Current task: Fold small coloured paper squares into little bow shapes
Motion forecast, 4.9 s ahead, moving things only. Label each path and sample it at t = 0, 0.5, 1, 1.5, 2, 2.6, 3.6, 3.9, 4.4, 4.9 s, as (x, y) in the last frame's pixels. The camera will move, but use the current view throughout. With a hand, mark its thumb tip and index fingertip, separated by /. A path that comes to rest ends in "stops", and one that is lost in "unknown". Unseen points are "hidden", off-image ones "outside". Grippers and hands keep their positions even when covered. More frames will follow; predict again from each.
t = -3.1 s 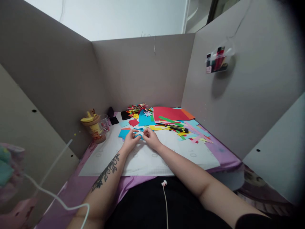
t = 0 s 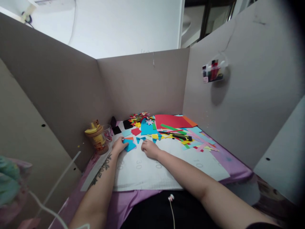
blue paper square: (129, 145) (125, 145) (124, 142) (121, 148) stops
orange paper square: (130, 139) (130, 139) (127, 137) (137, 137) (132, 141) (133, 142) (136, 148) stops
left hand: (127, 144)/(125, 139) (127, 138)/(126, 139) (124, 136)/(123, 138) (126, 138)/(123, 134) (128, 141)/(126, 137) (129, 142)/(129, 141) (139, 152)/(138, 149) stops
right hand: (144, 149)/(141, 150) (130, 156)/(128, 151) (132, 149)/(130, 146) (141, 140)/(142, 137) (140, 143)/(139, 140) (138, 143)/(139, 144) (142, 146)/(139, 144) stops

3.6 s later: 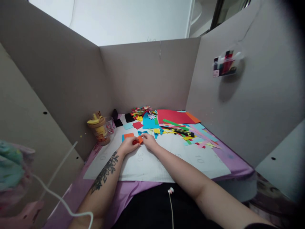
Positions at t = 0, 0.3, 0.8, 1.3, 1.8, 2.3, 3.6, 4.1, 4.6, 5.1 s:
left hand: (140, 145)/(140, 142) (140, 145)/(140, 142) (139, 144)/(138, 142) (140, 143)/(138, 142) (133, 137)/(136, 135) (133, 138)/(136, 135) (133, 137)/(134, 132) (132, 137)/(134, 132) (133, 136)/(131, 134) (136, 137)/(134, 135)

